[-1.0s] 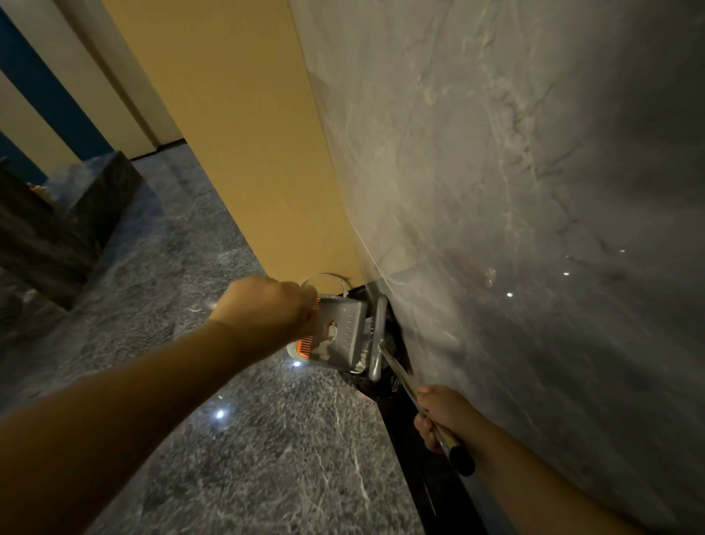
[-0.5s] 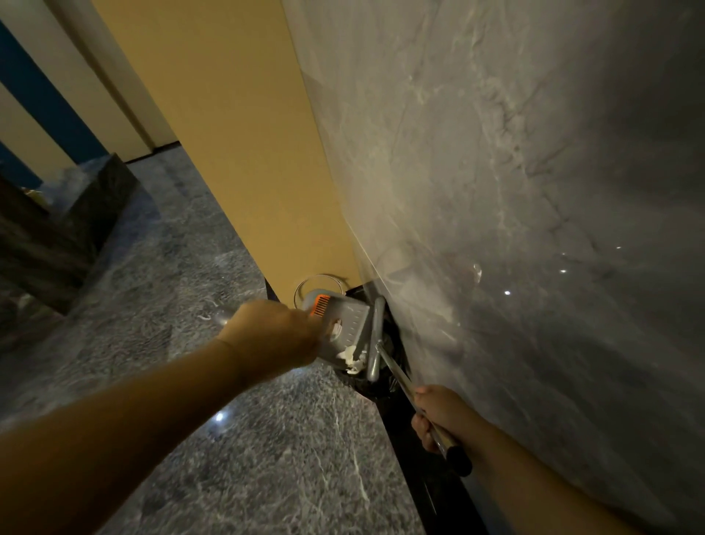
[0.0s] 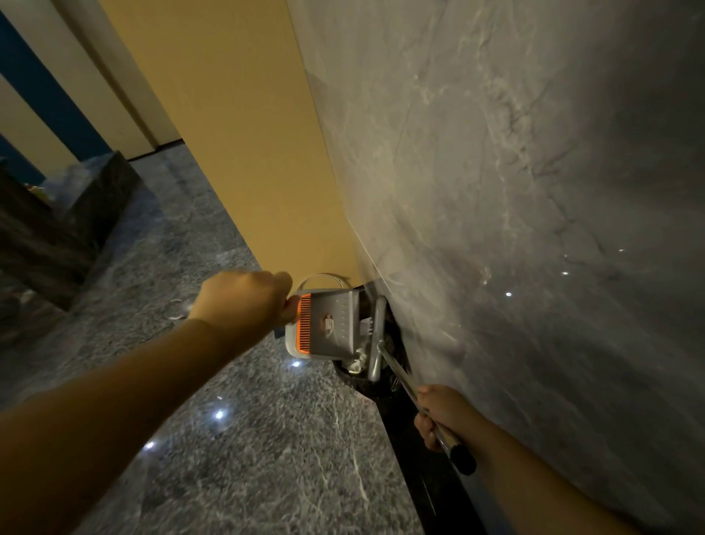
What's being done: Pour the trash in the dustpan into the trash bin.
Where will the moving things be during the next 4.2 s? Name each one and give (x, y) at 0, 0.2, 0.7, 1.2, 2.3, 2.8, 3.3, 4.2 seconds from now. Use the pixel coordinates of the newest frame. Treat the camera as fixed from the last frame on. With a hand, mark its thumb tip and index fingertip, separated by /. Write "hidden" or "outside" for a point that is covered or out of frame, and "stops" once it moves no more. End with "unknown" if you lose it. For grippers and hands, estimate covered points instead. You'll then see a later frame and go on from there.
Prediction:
grey dustpan with orange comb: (324, 324) (313, 324) (304, 322) (306, 349) outside outside outside (282, 504)
grey broom with metal handle: (403, 378) (402, 377) (388, 373) (361, 363) outside outside outside (297, 511)
left hand: (296, 293)/(270, 303) (272, 296)/(248, 307) (241, 273)/(217, 289) (252, 310)/(232, 328) (49, 469)/(21, 484) (127, 524)/(115, 518) (239, 492)/(227, 486) (300, 427)/(281, 420)
right hand: (422, 402)/(418, 396) (419, 398)/(415, 395) (403, 392)/(401, 390) (379, 389)/(366, 398) outside outside outside (320, 482)/(319, 477)

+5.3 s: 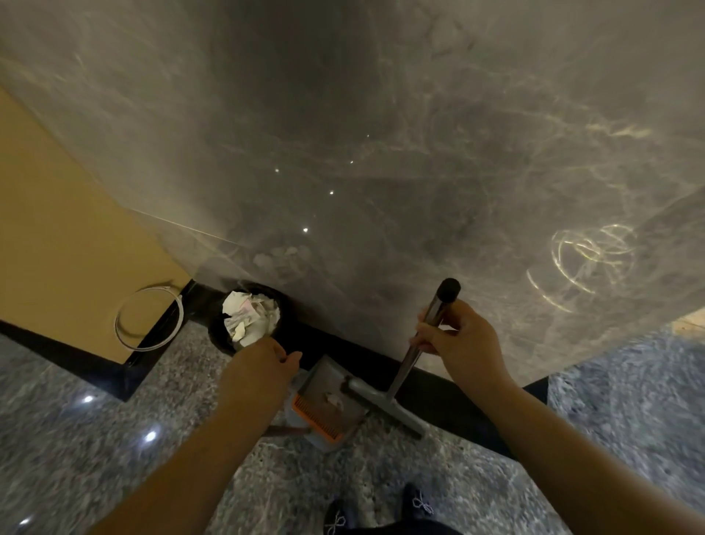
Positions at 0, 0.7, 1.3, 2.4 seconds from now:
grey dustpan with orange comb: (328, 404) (376, 370) (379, 353) (375, 332)
grey broom with metal handle: (408, 364) (441, 347) (433, 336) (423, 332)
left hand: (295, 349)/(280, 363) (338, 332)/(330, 331) (347, 322)/(340, 323) (346, 299)/(332, 294)
right hand: (421, 323)/(424, 312) (442, 308)/(456, 306) (443, 296)/(455, 294) (433, 282)/(438, 280)

